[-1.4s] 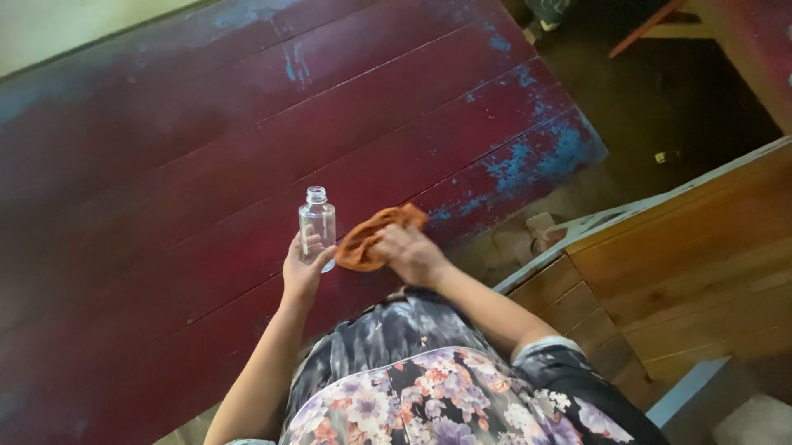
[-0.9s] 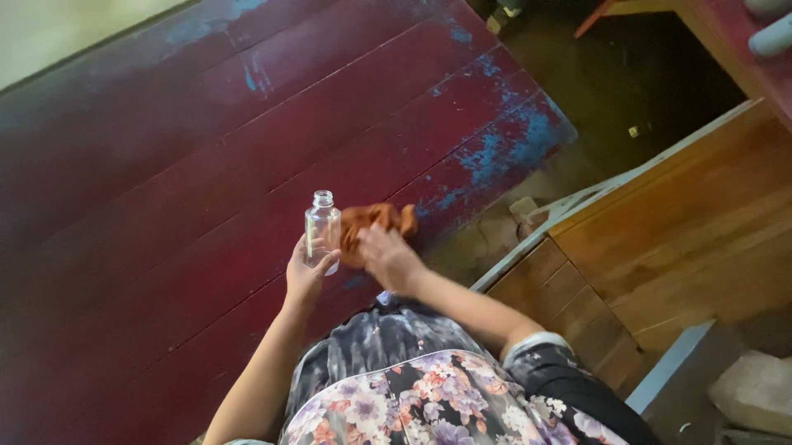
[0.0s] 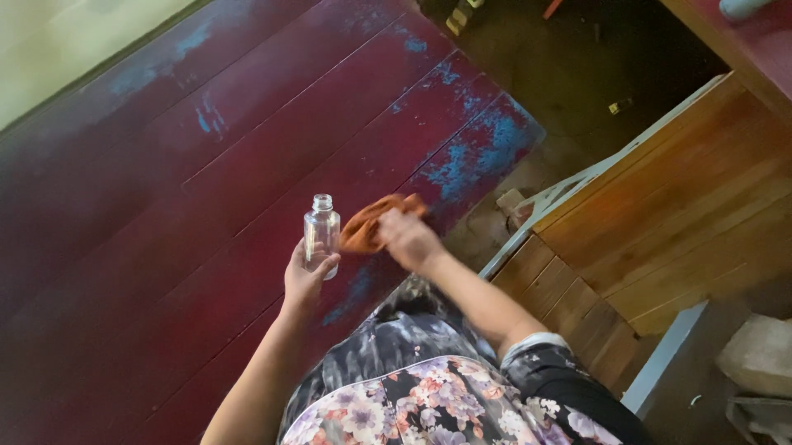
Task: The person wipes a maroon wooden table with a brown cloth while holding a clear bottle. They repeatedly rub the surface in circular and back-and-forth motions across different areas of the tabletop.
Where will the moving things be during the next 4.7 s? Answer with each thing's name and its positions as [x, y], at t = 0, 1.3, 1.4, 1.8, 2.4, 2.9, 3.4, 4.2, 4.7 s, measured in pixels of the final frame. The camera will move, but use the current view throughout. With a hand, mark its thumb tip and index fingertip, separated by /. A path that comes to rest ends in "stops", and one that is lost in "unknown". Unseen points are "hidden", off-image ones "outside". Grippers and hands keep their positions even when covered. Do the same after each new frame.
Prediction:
clear plastic bottle: [322, 236] [349, 193] [349, 194] [347, 194] [373, 169] [357, 180] [354, 197] [349, 199] [352, 205]
orange-brown cloth: [376, 221] [358, 187] [356, 168] [450, 73] [483, 84] [429, 144] [375, 158] [387, 184] [387, 138]
left hand: [336, 253]/[306, 235] [378, 200]/[343, 192] [376, 202]/[342, 194] [375, 202]/[342, 195] [399, 181]/[368, 168] [383, 190]/[352, 181] [378, 205]/[346, 198] [375, 207]/[341, 201] [376, 213]/[345, 207]
right hand: [383, 235]/[377, 222] [366, 207]/[350, 196] [368, 184]/[359, 179] [440, 100]/[448, 82] [475, 108]/[482, 91] [447, 163]/[443, 148] [387, 192]/[377, 173] [404, 203]/[392, 188] [400, 162]/[396, 148]

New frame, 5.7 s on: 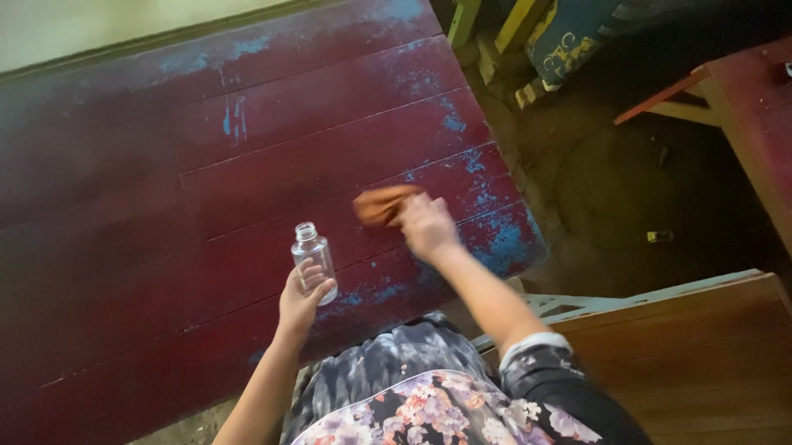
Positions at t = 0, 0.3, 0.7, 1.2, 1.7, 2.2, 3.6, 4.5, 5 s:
clear plastic bottle: [313, 263] [315, 269] [323, 254] [337, 245] [336, 250] [332, 248] [325, 263] [339, 256] [327, 263]
orange-brown cloth: [387, 205] [441, 175] [423, 166] [369, 207] [416, 169] [470, 162] [451, 173] [385, 230] [442, 168]
left hand: [333, 281]/[308, 259] [333, 285]/[310, 265] [343, 273]/[318, 251] [356, 263]/[332, 242] [353, 266]/[329, 246] [350, 265]/[327, 245] [343, 282]/[319, 259] [356, 275]/[334, 252] [347, 281]/[323, 260]
right hand: [405, 221]/[406, 209] [421, 199]/[435, 180] [433, 187]/[442, 173] [392, 231]/[381, 217] [404, 203]/[411, 182] [467, 185]/[474, 169] [479, 213]/[458, 176] [384, 267]/[384, 244] [422, 199]/[434, 176]

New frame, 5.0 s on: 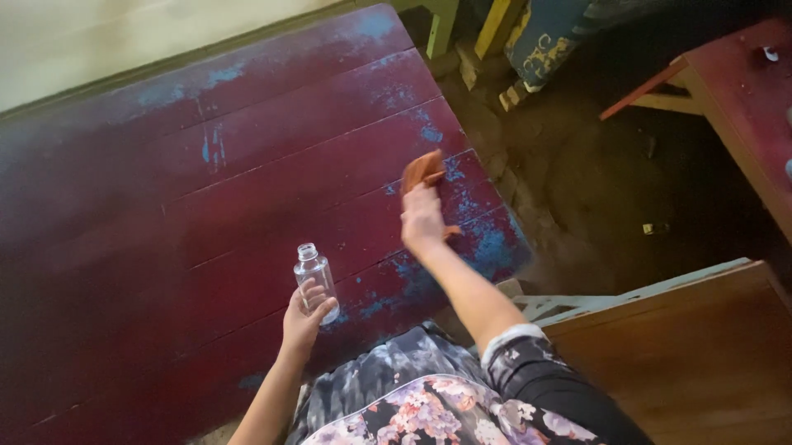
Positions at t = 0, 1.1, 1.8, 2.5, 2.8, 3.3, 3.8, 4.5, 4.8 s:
clear plastic bottle: [314, 283] [282, 292] [264, 284] [235, 305] [232, 301] [183, 322] [130, 346] [153, 325] [147, 336]
orange-brown cloth: [423, 179] [365, 190] [313, 217] [231, 183] [267, 235] [312, 159] [141, 260] [170, 295] [302, 189]
left hand: [335, 300]/[311, 280] [304, 305]/[278, 289] [284, 297]/[260, 283] [256, 314]/[234, 304] [253, 307]/[227, 298] [204, 333]/[180, 321] [150, 358]/[130, 343] [171, 340]/[153, 323] [164, 351]/[146, 331]
right hand: [407, 212]/[416, 188] [386, 228]/[378, 197] [346, 229]/[328, 217] [257, 226]/[236, 211] [304, 251]/[281, 245] [312, 193]/[306, 171] [198, 277]/[154, 268] [204, 311]/[173, 303] [304, 216]/[302, 195]

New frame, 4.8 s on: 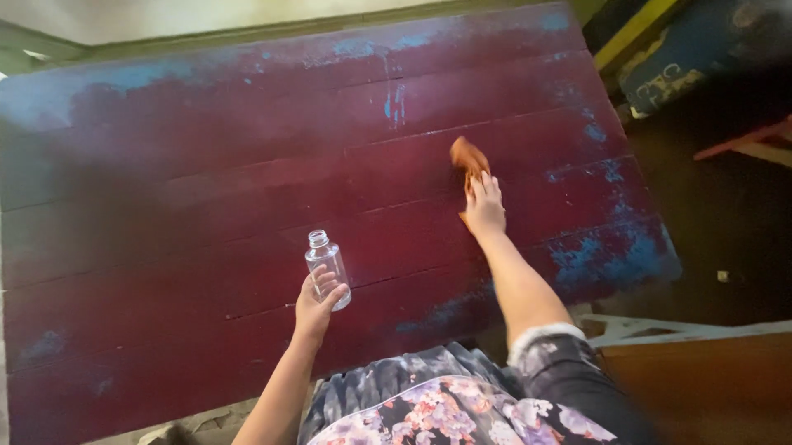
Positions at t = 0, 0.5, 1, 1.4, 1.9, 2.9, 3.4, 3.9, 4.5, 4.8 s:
clear plastic bottle: [327, 269] [335, 261] [342, 265] [352, 264] [398, 241] [459, 231] [428, 230] [424, 233] [463, 152] [465, 122]
orange-brown cloth: [471, 164] [398, 247] [377, 241] [489, 237] [436, 296] [573, 205] [452, 221] [531, 99] [527, 123] [520, 83]
left hand: [345, 287]/[321, 266] [354, 278]/[330, 257] [360, 282]/[337, 261] [370, 284]/[347, 261] [416, 260]/[391, 238] [482, 247]/[451, 229] [453, 239]/[421, 225] [449, 239]/[419, 230] [483, 156]/[450, 150] [485, 129]/[454, 117]
right hand: [466, 190]/[468, 169] [426, 267]/[411, 250] [392, 278]/[389, 254] [493, 261]/[503, 242] [447, 307]/[447, 298] [580, 226]/[586, 205] [455, 251]/[449, 222] [521, 107]/[527, 98] [531, 144]/[528, 123] [514, 103]/[523, 87]

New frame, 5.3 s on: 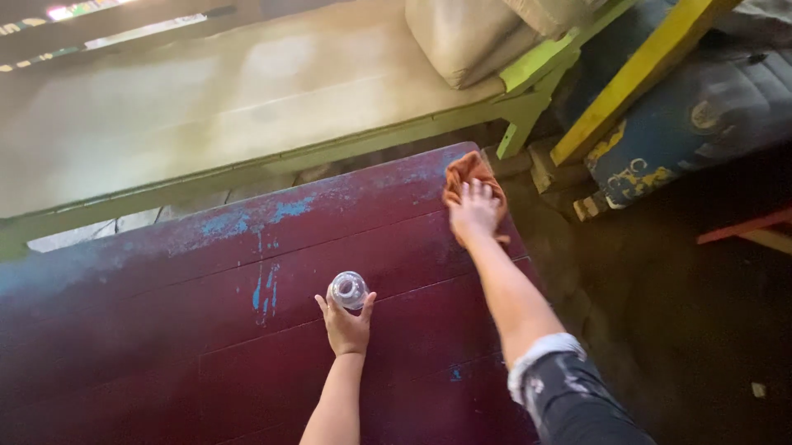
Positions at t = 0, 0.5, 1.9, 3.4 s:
orange-brown cloth: [471, 185] [416, 167] [459, 180] [480, 229]
right hand: [446, 205]/[462, 185] [410, 189]/[412, 173] [452, 203]/[454, 181] [470, 263]/[471, 236]

